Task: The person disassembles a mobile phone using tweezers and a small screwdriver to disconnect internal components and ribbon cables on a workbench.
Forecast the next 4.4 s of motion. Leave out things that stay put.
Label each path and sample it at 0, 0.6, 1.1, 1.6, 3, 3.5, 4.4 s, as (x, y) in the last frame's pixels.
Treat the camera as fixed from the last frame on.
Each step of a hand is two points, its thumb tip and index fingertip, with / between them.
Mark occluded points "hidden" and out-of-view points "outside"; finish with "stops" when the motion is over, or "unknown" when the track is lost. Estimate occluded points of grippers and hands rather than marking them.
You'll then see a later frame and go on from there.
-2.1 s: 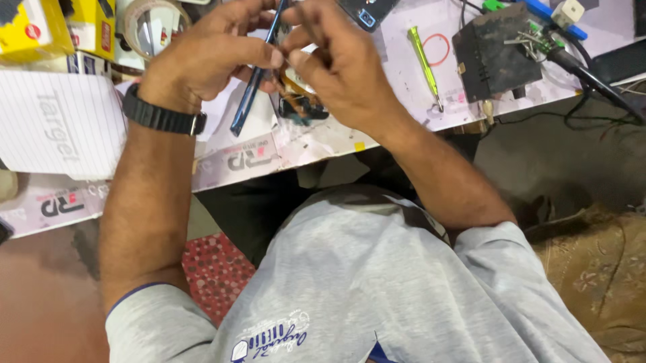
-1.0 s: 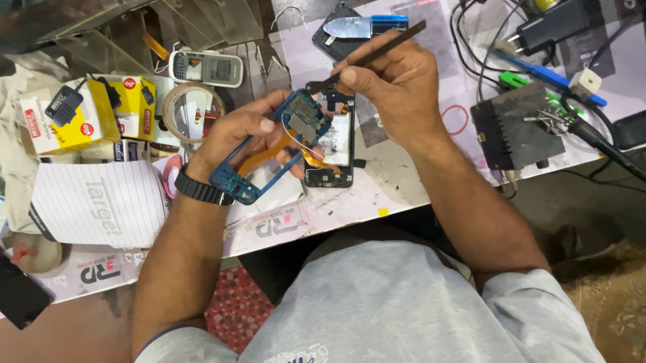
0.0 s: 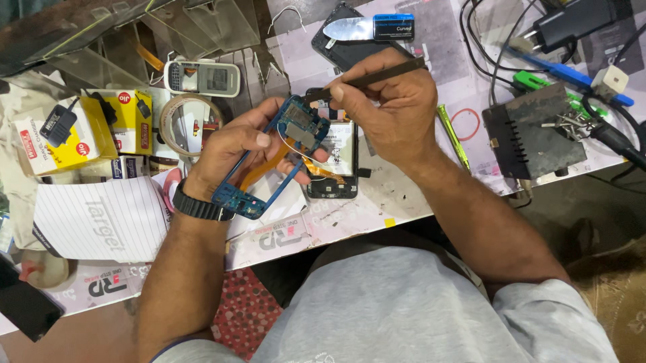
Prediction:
blue phone mid-frame: (273, 158) (271, 160) (274, 161) (276, 163) (272, 170) (301, 181) (311, 175)
dark metal tweezers: (367, 79) (354, 90) (350, 70) (347, 72) (384, 44) (374, 106) (361, 113)
motherboard with orange ribbon cables: (295, 140) (291, 139) (294, 143) (295, 146) (300, 151) (313, 171) (314, 169)
left hand: (266, 136)/(307, 111) (273, 138)/(299, 115) (268, 119)/(301, 113) (268, 117)/(307, 119) (285, 156)/(308, 119) (333, 183)/(308, 109) (341, 173)/(301, 106)
right hand: (336, 90)/(343, 82) (324, 99)/(329, 92) (332, 82)/(333, 75) (334, 83)/(333, 80) (384, 44)/(382, 35) (349, 130)/(346, 123) (343, 134)/(349, 144)

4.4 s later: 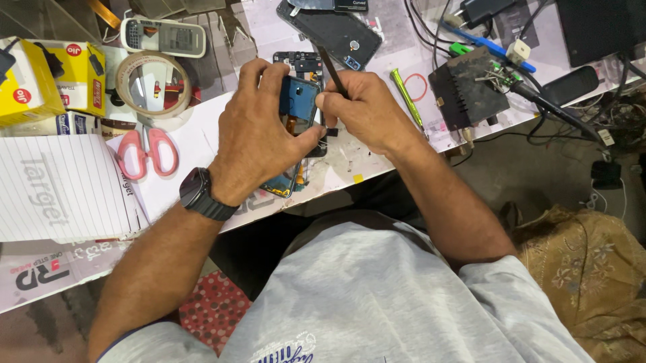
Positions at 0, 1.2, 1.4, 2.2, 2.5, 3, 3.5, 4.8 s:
blue phone mid-frame: (290, 136) (293, 136) (290, 136) (285, 136) (262, 124) (218, 101) (223, 97) (218, 107)
dark metal tweezers: (335, 79) (346, 78) (356, 75) (388, 95) (384, 95) (376, 97) (354, 82) (387, 101)
motherboard with orange ribbon cables: (295, 126) (295, 128) (297, 128) (304, 121) (297, 109) stops
small blue SIM tray: hidden (323, 102) (331, 104) (361, 116) stops
left hand: (318, 134)/(282, 68) (312, 127)/(280, 74) (310, 129)/(279, 75) (309, 122)/(276, 70) (287, 102)/(264, 56) (198, 64)/(250, 43) (189, 59)/(243, 11) (194, 95)/(187, 85)
right hand: (319, 98)/(324, 108) (335, 100)/(336, 106) (345, 105)/(347, 109) (375, 106)/(390, 107) (370, 106)/(381, 106) (368, 93)/(360, 102) (324, 96)/(320, 98) (383, 106)/(395, 83)

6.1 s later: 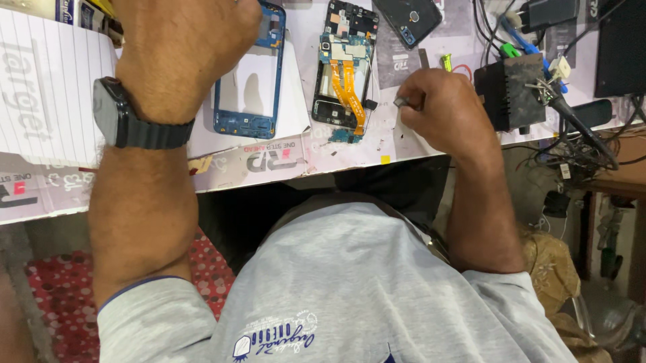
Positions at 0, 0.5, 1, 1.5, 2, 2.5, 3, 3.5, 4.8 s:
motherboard with orange ribbon cables: (345, 73) (345, 73) (345, 73) (345, 73) (345, 73) (345, 77) (340, 46) (337, 45) (321, 17)
black phone body with battery: (345, 66) (345, 66) (345, 66) (345, 66) (345, 66) (351, 69) (347, 64) (347, 61) (321, 26)
small blue SIM tray: (401, 102) (307, 97) (287, 80) hidden hidden hidden hidden hidden hidden
right hand: (405, 110)/(406, 95) (307, 107)/(308, 88) (391, 61)/(398, 54) (388, 45)/(391, 22) (380, 29)/outside (371, 15)/(377, 27) (372, 37)/(374, 44) (360, 37)/(371, 36) (398, 29)/(414, 36)

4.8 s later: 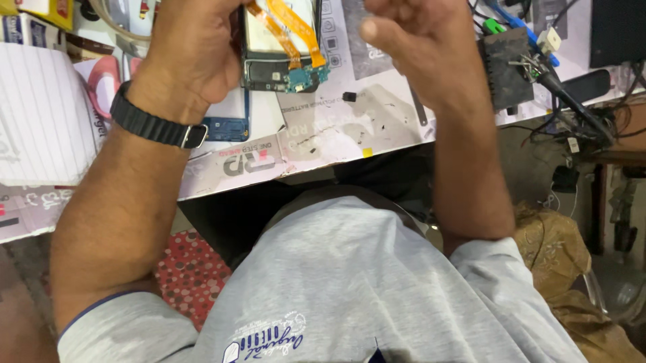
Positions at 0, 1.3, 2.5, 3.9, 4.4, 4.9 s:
motherboard with orange ribbon cables: (283, 22) (329, 49) (324, 40) hidden hidden hidden
black phone body with battery: (283, 32) (327, 61) (317, 55) hidden hidden hidden
small blue SIM tray: hidden hidden hidden (249, 93) (287, 62) (316, 45)
left hand: outside (303, 80)/(336, 37) (313, 61)/(323, 42) unknown
right hand: (366, 25)/(385, 29) (318, 10)/outside outside (263, 104)/(247, 81) (295, 68)/(285, 54) (228, 157)/(231, 122)

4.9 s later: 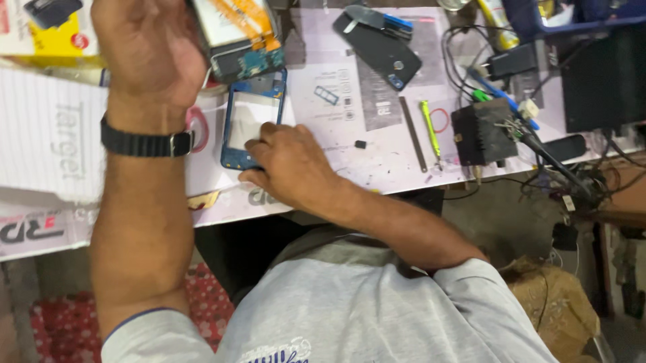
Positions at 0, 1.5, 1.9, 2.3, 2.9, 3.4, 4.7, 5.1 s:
motherboard with orange ribbon cables: hidden (340, 64) (340, 71) (336, 73) (343, 89) (346, 90) (344, 97) (342, 95)
black phone body with battery: hidden (338, 77) (338, 83) (330, 88) (338, 99) (342, 99) (338, 104) (338, 103)
right hand: (245, 182)/(251, 152) (413, 120)/(419, 108) (376, 76)/(381, 53) (360, 65)/(367, 35) (379, 65)/(371, 54) (372, 82)/(375, 52) (362, 86)/(365, 60) (361, 86)/(362, 59)

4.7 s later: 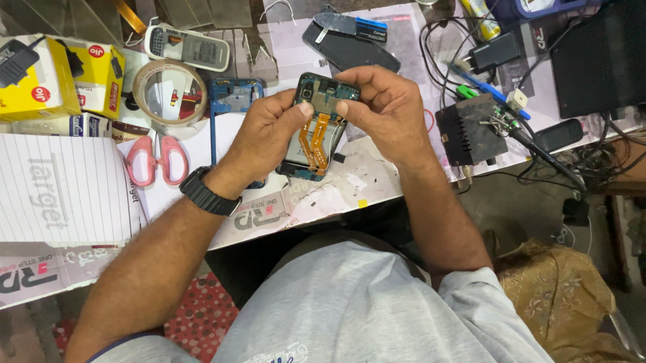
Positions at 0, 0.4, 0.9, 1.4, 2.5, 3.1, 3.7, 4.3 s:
motherboard with orange ribbon cables: (322, 119) (319, 118) (318, 120) (318, 120) (293, 92) (301, 102) (282, 90) (269, 98)
black phone body with battery: (317, 127) (316, 127) (315, 128) (315, 128) (295, 107) (300, 115) (283, 103) (271, 100)
left hand: (308, 109)/(327, 104) (314, 112)/(323, 111) (314, 109)/(322, 113) (315, 109)/(322, 114) (295, 114)/(313, 90) (274, 86)/(322, 95) (244, 73)/(299, 74) (237, 77)/(282, 67)
right hand: (338, 107)/(338, 80) (336, 107)/(335, 80) (335, 109)/(335, 81) (335, 107)/(334, 82) (340, 109)/(339, 92) (329, 119)/(331, 83) (325, 139)/(330, 113) (288, 159)/(309, 122)

